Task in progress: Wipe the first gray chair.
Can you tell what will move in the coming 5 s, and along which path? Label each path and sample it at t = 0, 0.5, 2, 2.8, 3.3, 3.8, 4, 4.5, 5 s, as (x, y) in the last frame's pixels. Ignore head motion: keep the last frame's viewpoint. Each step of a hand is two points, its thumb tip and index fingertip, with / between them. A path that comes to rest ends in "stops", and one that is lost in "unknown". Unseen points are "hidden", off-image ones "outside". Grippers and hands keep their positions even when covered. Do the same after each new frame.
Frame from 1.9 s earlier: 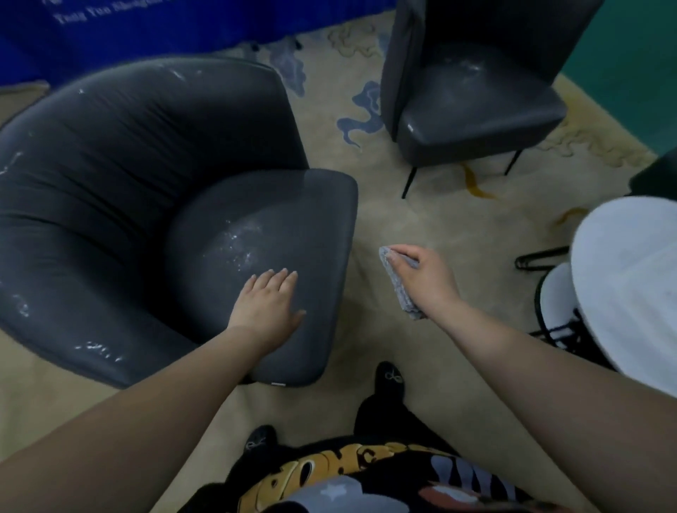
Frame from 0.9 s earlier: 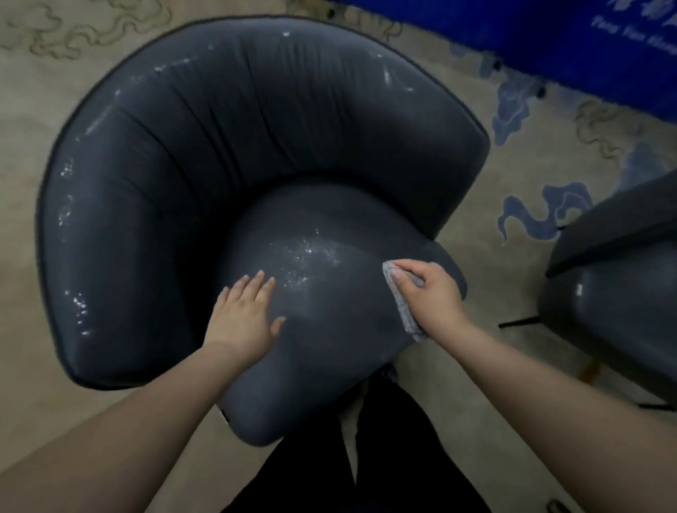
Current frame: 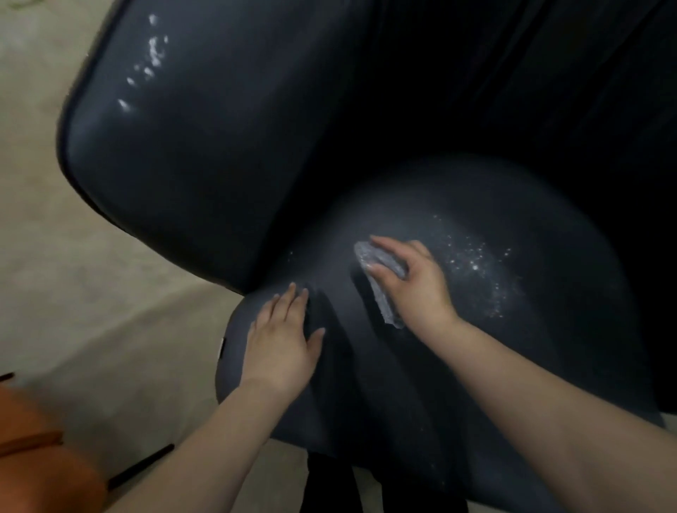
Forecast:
small gray cleaning cloth: (381, 279) (315, 251) (453, 216) (514, 205) (468, 201) (517, 214) (536, 237) (552, 256) (615, 303)
left hand: (323, 324)/(302, 283) (316, 312)/(290, 275) (389, 278)/(374, 236) (412, 267)/(401, 226) (412, 261)/(403, 221) (445, 261)/(442, 222) (454, 262)/(453, 222) (449, 260)/(448, 222) (461, 261)/(457, 224)
right hand: (368, 264)/(370, 237) (295, 263)/(288, 244) (443, 222)/(444, 204) (508, 202)/(512, 186) (464, 202)/(459, 187) (511, 216)/(506, 199) (527, 246)/(524, 225) (546, 261)/(550, 238) (619, 291)/(632, 287)

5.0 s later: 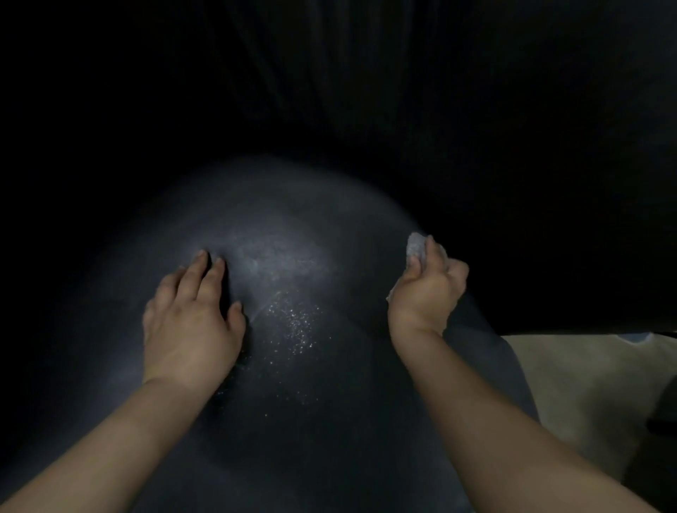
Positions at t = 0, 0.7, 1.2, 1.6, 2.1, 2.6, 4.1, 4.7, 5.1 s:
small gray cleaning cloth: (413, 262) (360, 266) (308, 295) (269, 303) (309, 305) (270, 331) (188, 461) (229, 509) outside
left hand: (237, 306)/(214, 263) (232, 307)/(214, 262) (173, 364)/(164, 317) (154, 420)/(145, 367) (152, 453)/(141, 395) (132, 470)/(117, 410) outside/(127, 478) outside/(144, 510) outside
right hand: (409, 250)/(420, 238) (361, 277)/(352, 249) (312, 308)/(294, 281) (274, 314)/(253, 288) (311, 313)/(298, 281) (273, 340)/(256, 310) (197, 475)/(165, 450) outside/(210, 501) outside/(220, 511)

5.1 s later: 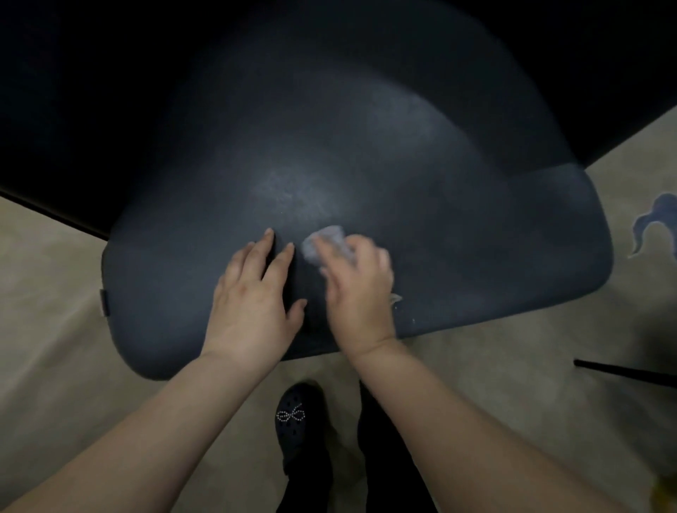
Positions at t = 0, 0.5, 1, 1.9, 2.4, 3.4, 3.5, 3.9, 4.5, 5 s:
small gray cleaning cloth: (332, 252) (386, 285) (383, 278) (413, 151) (418, 164) outside outside hidden hidden hidden
left hand: (301, 302)/(286, 244) (323, 315)/(313, 255) (329, 306)/(321, 248) (369, 218)/(358, 167) (358, 211)/(350, 159) outside outside unknown
right hand: (329, 270)/(319, 237) (376, 303)/(378, 270) (376, 293)/(373, 259) (410, 162)/(402, 130) (415, 174)/(403, 145) outside outside unknown

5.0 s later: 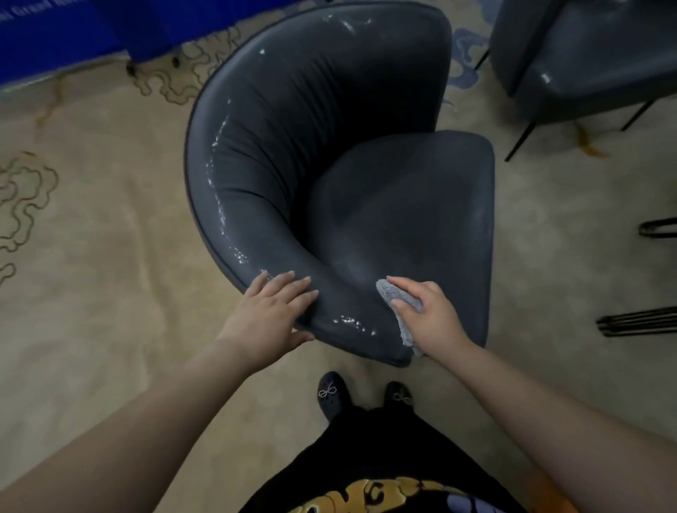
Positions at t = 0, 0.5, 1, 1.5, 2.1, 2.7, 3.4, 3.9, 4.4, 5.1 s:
small gray cleaning cloth: (400, 307) (398, 313) (377, 309) (367, 298) (332, 308) (373, 312) (335, 300) (295, 278) (296, 259) (261, 256)
left hand: (317, 332)/(318, 284) (319, 326)/(329, 276) (317, 332)/(334, 275) (315, 332)/(333, 276) (315, 333)/(332, 275) (315, 335)/(333, 276) (308, 330)/(324, 272) (233, 278)/(216, 233) (244, 284)/(203, 227) (230, 274)/(196, 218)
right hand: (398, 298)/(389, 277) (395, 306)/(387, 286) (378, 299)/(377, 278) (360, 286)/(361, 273) (315, 317)/(320, 294) (367, 305)/(370, 298) (328, 294)/(329, 281) (285, 270)/(287, 256) (290, 249)/(289, 233) (253, 255)/(249, 235)

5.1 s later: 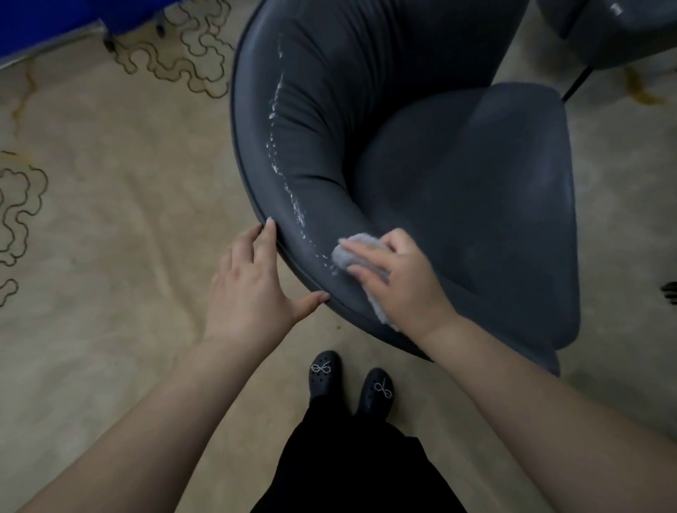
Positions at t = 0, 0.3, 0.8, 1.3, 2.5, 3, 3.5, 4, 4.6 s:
small gray cleaning cloth: (362, 264) (316, 263) (296, 234) (294, 195) (303, 121) (300, 95) (283, 63) (269, 40) (309, 51)
left hand: (325, 292)/(266, 220) (318, 286)/(263, 210) (294, 259)/(248, 184) (286, 243)/(245, 172) (287, 169)/(237, 106) (277, 142)/(239, 70) (263, 115)/(247, 39) (262, 114)/(252, 48) (274, 66)/(266, 3)
right hand: (351, 264)/(342, 238) (310, 272)/(298, 243) (289, 238)/(282, 207) (283, 191)/(275, 165) (295, 104)/(297, 84) (294, 78)/(297, 59) (279, 60)/(283, 32) (261, 30)/(271, 11) (304, 43)/(308, 20)

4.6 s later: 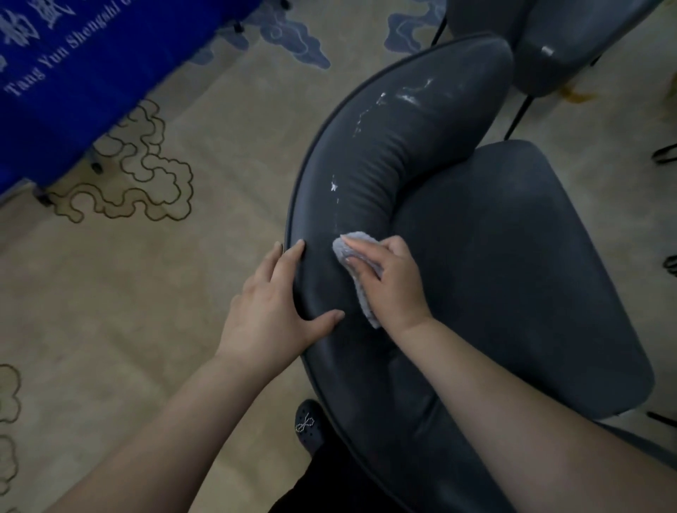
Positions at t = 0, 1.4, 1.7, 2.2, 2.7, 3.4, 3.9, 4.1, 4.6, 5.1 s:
small gray cleaning cloth: (358, 267) (367, 206) (372, 200) (391, 180) (356, 106) (382, 87) (408, 96) (437, 107) (451, 78) (480, 77)
left hand: (343, 317)/(301, 240) (321, 230)/(314, 179) (320, 219)/(321, 172) (339, 175)/(337, 112) (342, 153)/(356, 96) (342, 121)/(379, 69) (362, 110)/(398, 57) (381, 100)/(411, 49) (423, 94)/(443, 44) (438, 95)/(455, 39)
right hand: (349, 259)/(346, 235) (370, 188)/(376, 170) (370, 187)/(378, 170) (397, 160)/(408, 143) (350, 99)/(361, 85) (379, 77)/(395, 65) (406, 82)/(422, 70) (449, 87)/(463, 78) (448, 71)/(465, 56) (485, 66)/(500, 55)

